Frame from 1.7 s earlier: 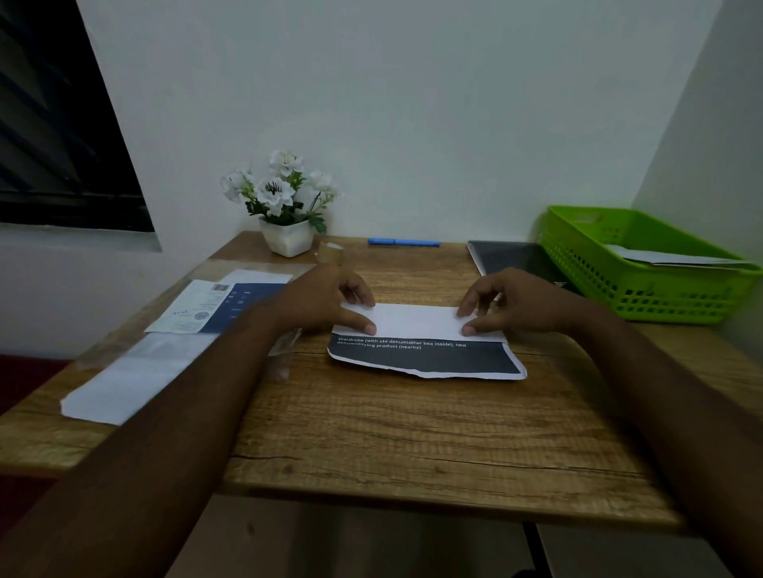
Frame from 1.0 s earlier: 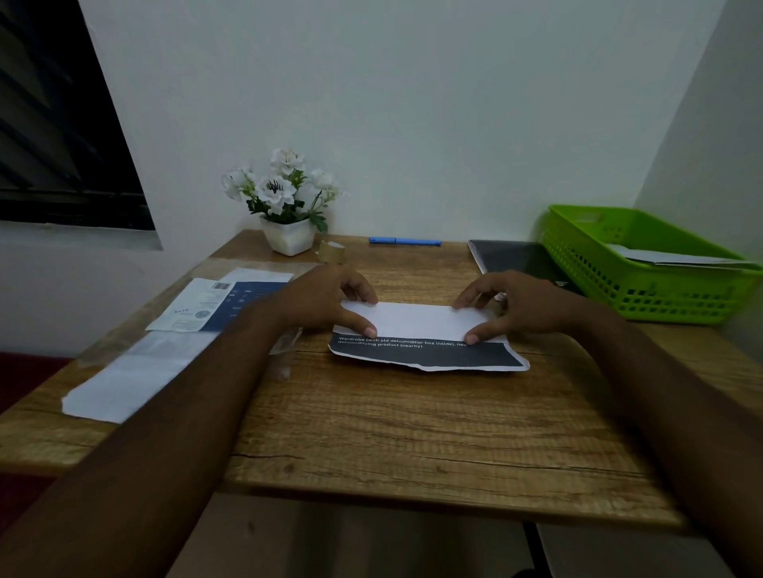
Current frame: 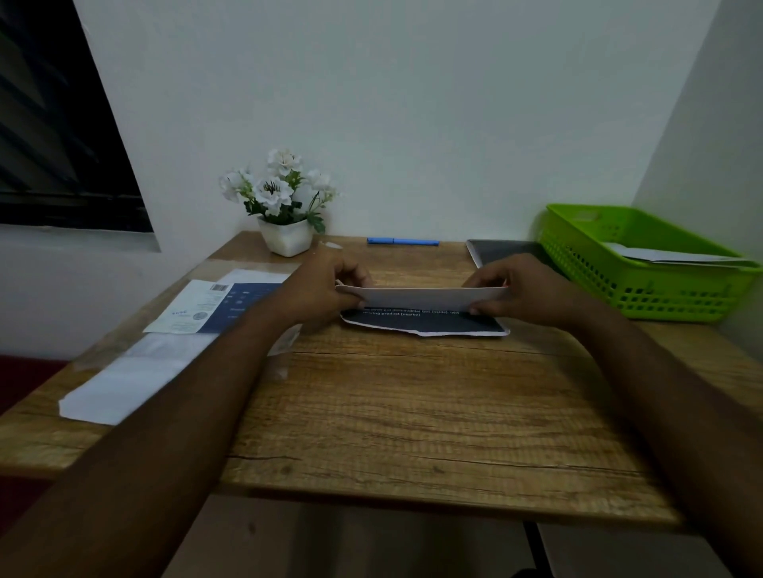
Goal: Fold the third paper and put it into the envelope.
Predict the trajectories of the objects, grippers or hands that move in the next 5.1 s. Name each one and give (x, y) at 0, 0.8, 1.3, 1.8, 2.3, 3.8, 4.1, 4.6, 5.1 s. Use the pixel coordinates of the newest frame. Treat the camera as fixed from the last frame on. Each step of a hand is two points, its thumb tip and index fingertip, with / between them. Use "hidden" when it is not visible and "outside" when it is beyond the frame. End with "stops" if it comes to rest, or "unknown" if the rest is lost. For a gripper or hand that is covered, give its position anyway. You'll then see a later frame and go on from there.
white paper with dark printed side: (422, 307) (406, 327) (416, 324) (415, 321) (388, 327) (434, 339) stops
long white envelope: (143, 368) (143, 368) (143, 368) (143, 368) (143, 368) (143, 356) (93, 396) (368, 274) (375, 330)
clear plastic sleeve with blue and white leaflet: (212, 307) (212, 307) (212, 307) (212, 307) (212, 307) (194, 302) (179, 310) (143, 327) (199, 281)
left hand: (363, 306)/(369, 292) (388, 328)/(390, 317) (373, 336)/(375, 316) (363, 318)/(369, 311) (377, 321)/(384, 317) (143, 311)/(147, 302) (143, 317)/(148, 308) (156, 354)/(172, 328) (252, 324)/(266, 302)
right hand: (468, 314)/(461, 303) (414, 334)/(404, 316) (469, 341)/(461, 323) (469, 307)/(460, 308) (401, 315)/(395, 314) (115, 405)/(128, 402) (149, 410)/(124, 372) (493, 248)/(482, 250) (487, 286)/(488, 261)

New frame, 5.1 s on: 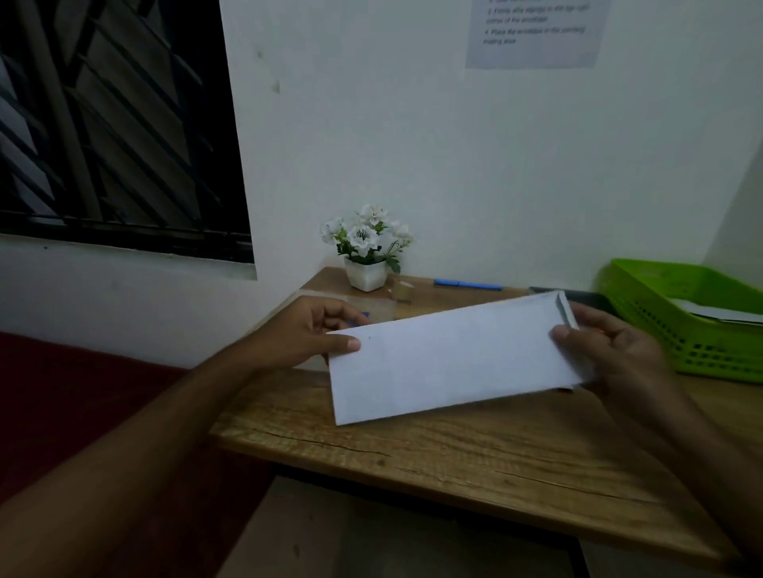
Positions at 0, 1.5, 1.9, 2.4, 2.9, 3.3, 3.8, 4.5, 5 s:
white paper with dark printed side: (513, 365) (513, 365) (501, 346) (531, 312) (531, 295) (539, 310) (530, 316) (517, 308) (530, 317)
long white envelope: (453, 358) (441, 314) (425, 301) (386, 286) (379, 286) (392, 298) (416, 314) (407, 309) (421, 321)
left hand: (357, 343)/(368, 326) (475, 347)/(482, 279) (446, 331)/(453, 268) (412, 314)/(409, 258) (409, 314)/(401, 258) (419, 327)/(420, 271) (444, 348)/(455, 287) (441, 341)/(444, 277) (464, 357)/(465, 281)
right hand: (555, 329)/(555, 307) (508, 334)/(500, 323) (515, 364)/(514, 339) (546, 333)/(554, 330) (553, 322)/(551, 301) (553, 330)/(555, 305) (538, 310)/(546, 288) (555, 323)/(554, 309) (528, 329)/(530, 318)

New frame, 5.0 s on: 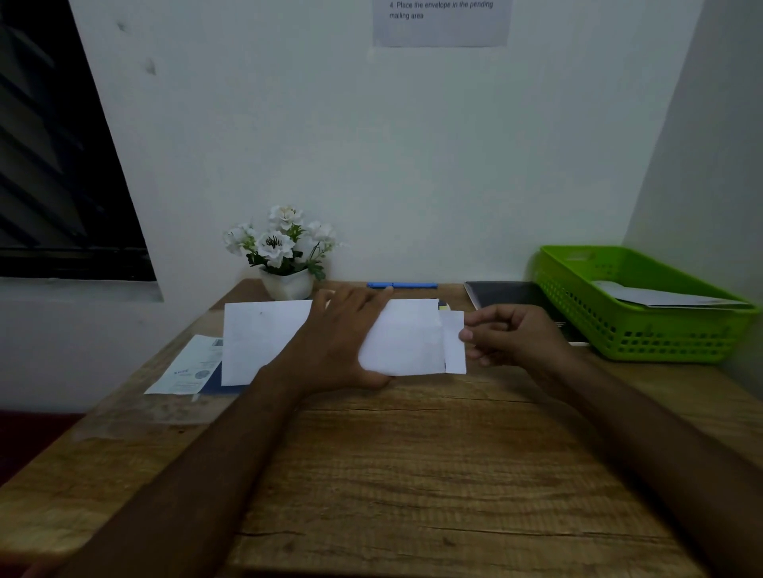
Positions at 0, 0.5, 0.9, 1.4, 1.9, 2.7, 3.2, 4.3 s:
long white envelope: (346, 340) (357, 343) (358, 339) (356, 339) (380, 279) (416, 306) (394, 339) (443, 382)
left hand: (396, 378)/(391, 288) (414, 381)/(410, 290) (414, 379)/(410, 308) (411, 381)/(413, 312) (410, 331)/(408, 284) (403, 310)/(416, 317) (321, 305)/(343, 303) (375, 380)/(370, 345)
right hand: (462, 337)/(464, 324) (456, 332)/(458, 325) (468, 316)/(452, 325) (452, 334)/(447, 335) (461, 325)/(481, 325) (450, 338)/(418, 326) (493, 302)/(476, 296) (469, 365)/(459, 351)

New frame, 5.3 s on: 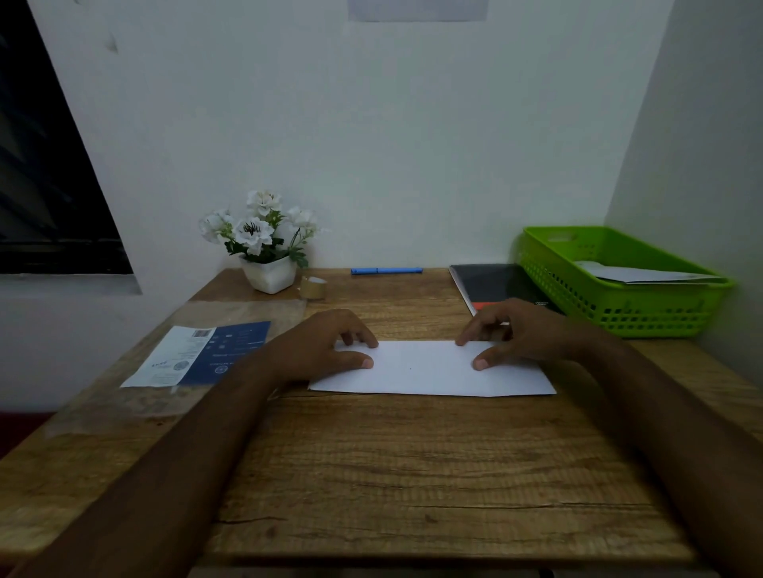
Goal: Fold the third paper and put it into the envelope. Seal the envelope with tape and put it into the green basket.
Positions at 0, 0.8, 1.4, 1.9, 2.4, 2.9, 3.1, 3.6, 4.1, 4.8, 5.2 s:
long white envelope: (429, 367) (424, 387) stops
small roll of tape: (312, 288) (312, 288) (312, 288) (308, 291) (313, 284) (363, 303) (368, 307) (371, 311) (336, 300) (318, 286) (320, 288)
small postage stamp: hidden hidden hidden hidden hidden (377, 292) (384, 296) (409, 281) (411, 298) (415, 304) (436, 290)
left hand: (373, 360)/(379, 344) (358, 344)/(362, 338) (293, 309)/(297, 314) (294, 312)/(297, 318) (329, 296)/(316, 272) (364, 319)/(380, 278) (371, 323)/(380, 280) (373, 337)/(377, 288) (342, 318)/(339, 282) (324, 291)/(312, 287) (324, 255)/(323, 253)
right hand: (476, 366)/(459, 344) (434, 337)/(427, 333) (302, 269)/(310, 275) (290, 284)/(315, 291) (308, 279)/(312, 281) (381, 304)/(373, 285) (388, 301)/(385, 292) (418, 281)/(409, 282) (422, 293)/(414, 296) (419, 305)/(417, 302) (437, 289)/(432, 290)

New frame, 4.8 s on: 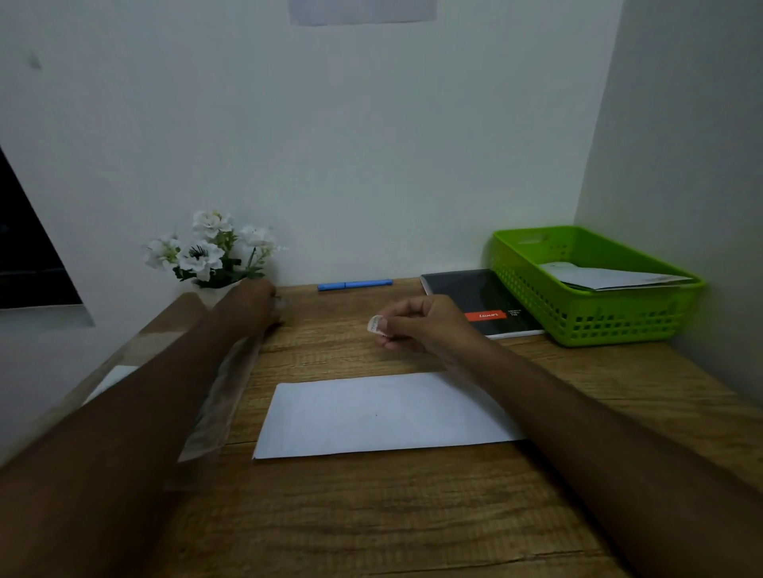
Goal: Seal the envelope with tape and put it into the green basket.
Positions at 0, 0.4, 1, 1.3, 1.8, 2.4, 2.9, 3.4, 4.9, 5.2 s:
long white envelope: (387, 414) (387, 414) (387, 414) (387, 414) (387, 414) (398, 410) (405, 415) (414, 420) (397, 425) (399, 421)
small postage stamp: (377, 325) (399, 309) (397, 314) (411, 327) (406, 335) (508, 356) (504, 375) (486, 362) stops
left hand: (286, 313)/(273, 309) (277, 277)/(277, 276) (397, 310)/(397, 312) (402, 325)/(406, 322) (395, 328)/(397, 301) (486, 392)/(466, 371) (483, 370)/(482, 363) (472, 358)/(482, 354) (481, 346)/(478, 357) (484, 344)/(483, 351)
right hand: (381, 327)/(379, 323) (399, 308)/(395, 308) (404, 315)/(402, 313) (424, 302)/(415, 314) (409, 339)/(410, 329) (512, 353)/(507, 351) (504, 364)/(505, 361) (489, 361)/(495, 360) (479, 389)/(478, 372) (482, 381)/(479, 369)

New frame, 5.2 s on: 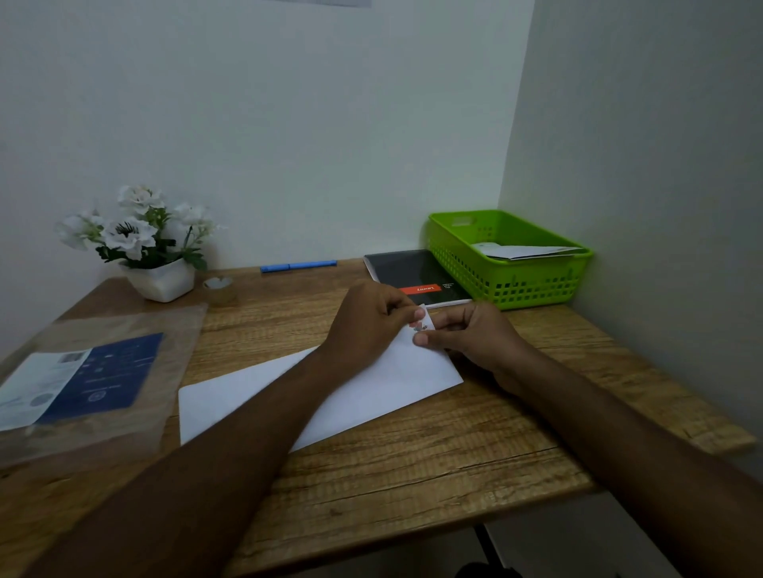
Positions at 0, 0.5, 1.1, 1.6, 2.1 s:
long white envelope: (346, 389) (346, 390) (338, 361) (477, 206) (542, 246)
small postage stamp: (418, 323) (412, 324) (435, 305) (571, 231) hidden
left hand: (419, 307)/(419, 314) (400, 306)/(410, 281) (416, 288)/(408, 256) (506, 298)/(485, 263) (564, 282)/(530, 265)
right hand: (418, 340)/(415, 330) (416, 320)/(411, 329) (426, 317)/(427, 314) (551, 237)/(559, 242) (573, 252)/(584, 257)

